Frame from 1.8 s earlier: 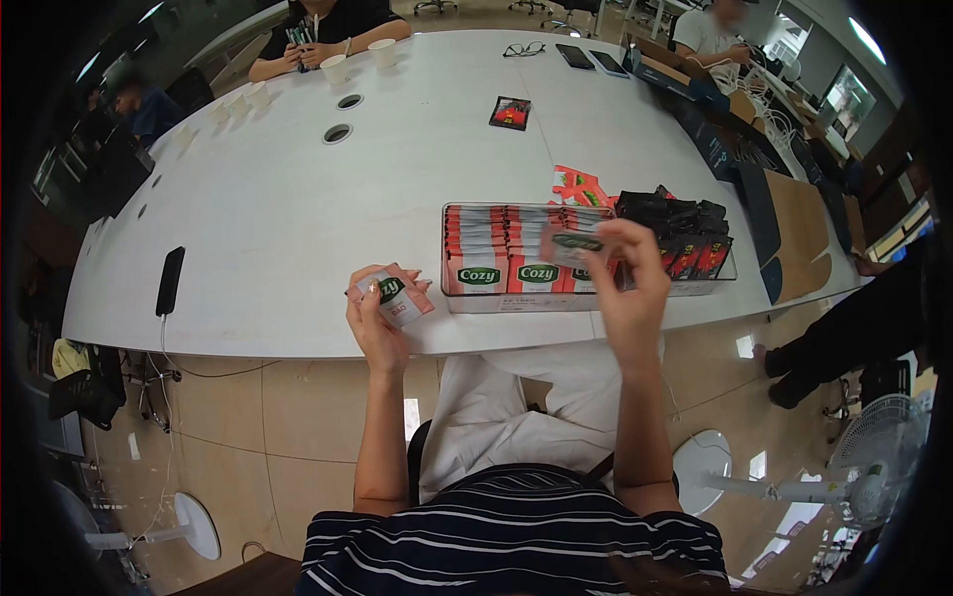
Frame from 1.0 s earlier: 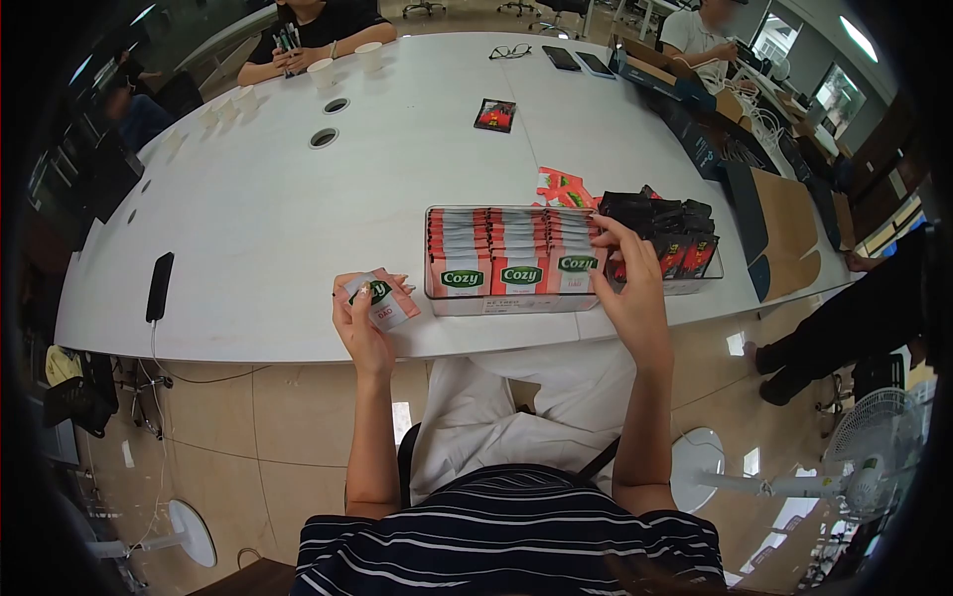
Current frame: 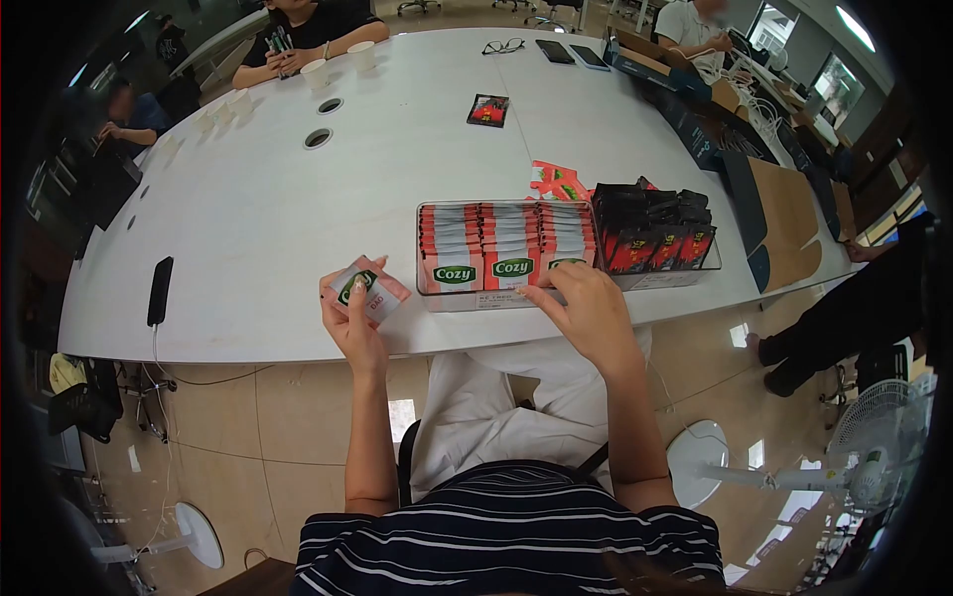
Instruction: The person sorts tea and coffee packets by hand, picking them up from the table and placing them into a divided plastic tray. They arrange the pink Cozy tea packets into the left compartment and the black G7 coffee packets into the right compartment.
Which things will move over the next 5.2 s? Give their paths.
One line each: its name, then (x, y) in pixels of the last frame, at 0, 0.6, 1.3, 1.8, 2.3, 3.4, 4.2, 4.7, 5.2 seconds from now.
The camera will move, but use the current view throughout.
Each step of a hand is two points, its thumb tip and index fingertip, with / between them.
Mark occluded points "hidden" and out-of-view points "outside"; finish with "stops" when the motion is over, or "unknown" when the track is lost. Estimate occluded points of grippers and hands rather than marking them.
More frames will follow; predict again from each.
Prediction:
pink Cozy tea packet: (368, 291) (522, 259) (515, 270) (516, 269) hidden (514, 274) stops
left hand: (354, 281)/(354, 269) (524, 260)/(527, 233) (512, 275)/(520, 246) (514, 284)/(554, 202) (700, 338)/(757, 309) (683, 573)/outside (385, 248)/(376, 213) (437, 251)/(392, 198) (389, 249)/(359, 229)
right hand: (531, 294)/(550, 290) (567, 304)/(583, 282) unknown

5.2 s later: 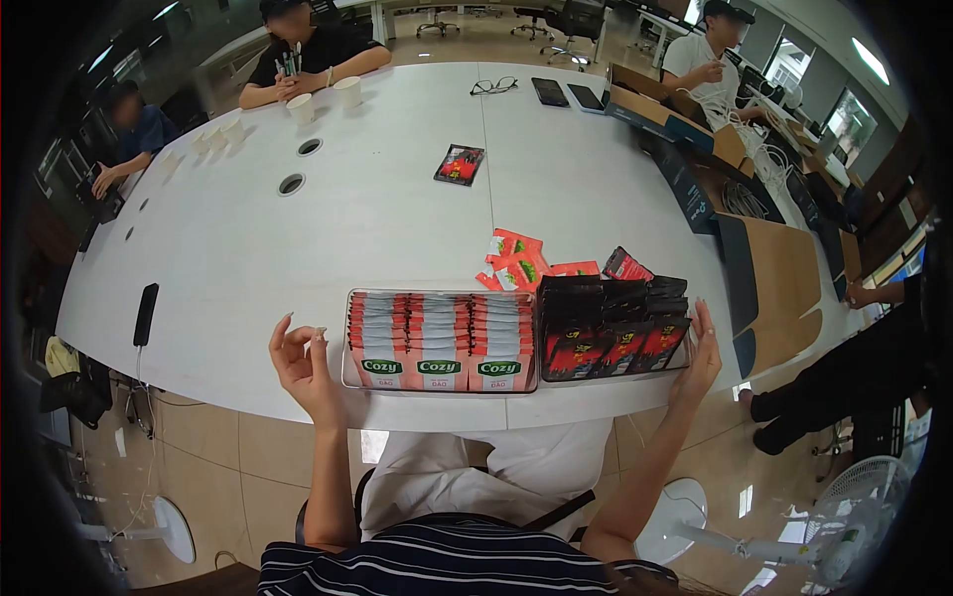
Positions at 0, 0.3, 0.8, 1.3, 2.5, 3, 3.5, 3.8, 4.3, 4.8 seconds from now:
black and red G7 coffee packet: (627, 267) (627, 267) (627, 268) (651, 245) (711, 315) (714, 322) (716, 322) (721, 324) (696, 347) (671, 348)
black and red G7 coffee packet: (459, 165) (459, 165) (459, 165) (459, 165) (469, 163) (370, 167) (325, 229) (310, 233) (301, 240) (306, 241)
left hand: (317, 337)/(290, 315) (303, 344)/(290, 331) (277, 361)/(305, 353) (281, 339)/(305, 335) (464, 179)/(445, 166) (349, 164)/(343, 158) (319, 232)/(297, 225) (296, 228)/(294, 223) (283, 229)/(289, 228) (292, 230)/(293, 230)
right hand: (714, 329)/(701, 306) (703, 329)/(686, 315) (649, 258)/(650, 247) (655, 257)/(664, 253) (707, 320)/(708, 314) (710, 323)/(717, 315) (712, 337)/(716, 316) (722, 339)/(730, 317) (696, 342)/(708, 316) (670, 357)/(671, 269)

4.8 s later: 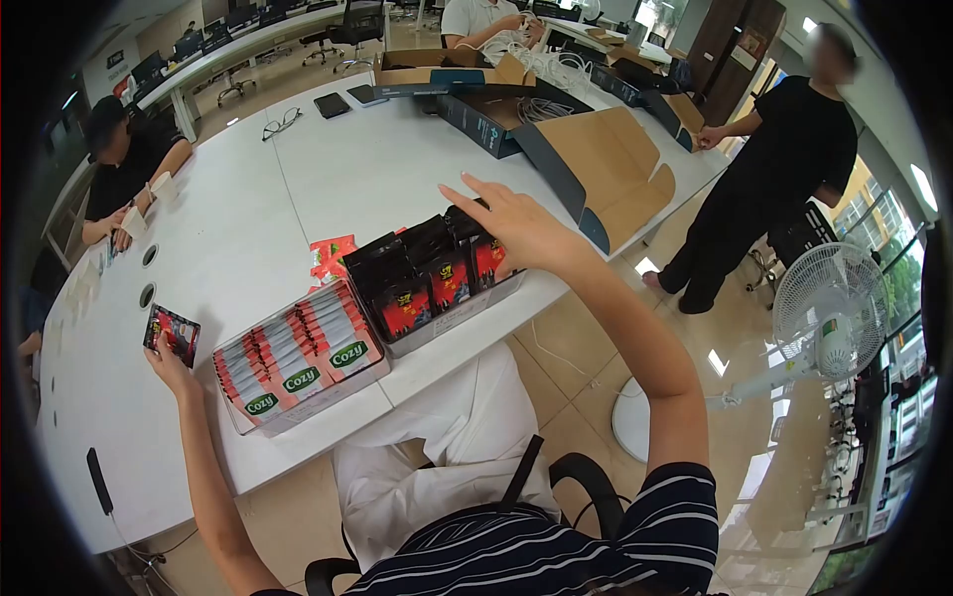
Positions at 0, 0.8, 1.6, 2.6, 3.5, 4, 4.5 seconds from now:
black and red G7 coffee packet: (173, 335) (163, 332) (343, 385) (487, 251) (489, 263) stops
left hand: (159, 333)/(161, 333) (180, 323)/(158, 327) (369, 387)/(363, 361) (453, 350)/(460, 319) (454, 350)/(459, 325) stops
right hand: (504, 268)/(450, 191) (496, 281)/(432, 195) (462, 357)/(430, 294) (508, 271)/(470, 216) (498, 275)/(437, 198) stops

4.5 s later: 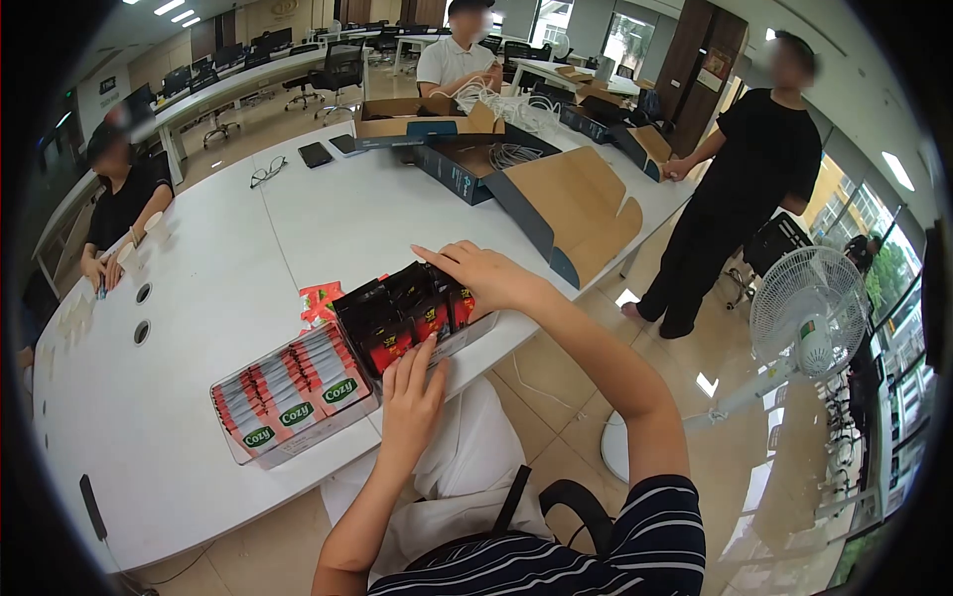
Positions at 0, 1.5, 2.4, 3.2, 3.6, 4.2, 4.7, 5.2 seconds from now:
clear plastic tray of black coffee packets: (410, 322) (416, 316) (432, 318) (452, 312) (450, 309) (442, 310) (428, 311) (428, 311)
black and red G7 coffee packet: (465, 302) (469, 301) (482, 296) (503, 298) (501, 296) (494, 296) (479, 295) (479, 295)
bunch of pink Cozy tea packets: (319, 302) (319, 302) (319, 302) (319, 302) (327, 300) (332, 278) (214, 336) (323, 445)
left hand: (439, 386)/(441, 363) (440, 385)/(443, 365) (400, 417)/(401, 403) (292, 319)/(299, 304) (324, 339)/(334, 282) (306, 292)/(335, 259) (204, 347)/(210, 334) (330, 456)/(326, 438)
right hand: (472, 315)/(418, 248) (477, 305)/(473, 251) (498, 298)/(490, 259) (521, 280)/(514, 253) (518, 274)/(513, 253) (512, 280)/(511, 249) (508, 307)/(518, 277) (361, 444)/(357, 411)

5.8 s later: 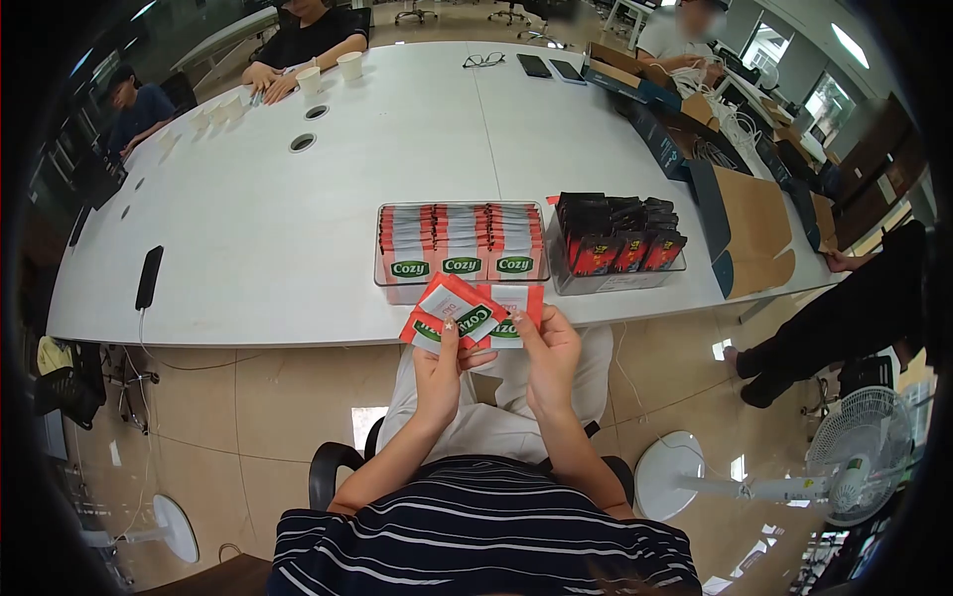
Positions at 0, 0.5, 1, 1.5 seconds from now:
bunch of pink Cozy tea packets: (453, 317) (417, 311) stops
pink Cozy tea packet: (515, 316) (560, 273) (522, 262) (514, 267)
left hand: (445, 321)/(466, 316) (412, 315)/(430, 302) (410, 317)/(422, 307) (407, 317)/(420, 309)
right hand: (515, 316)/(518, 314) (558, 284)/(575, 252) (546, 256)/(539, 237) (521, 271)/(484, 194)

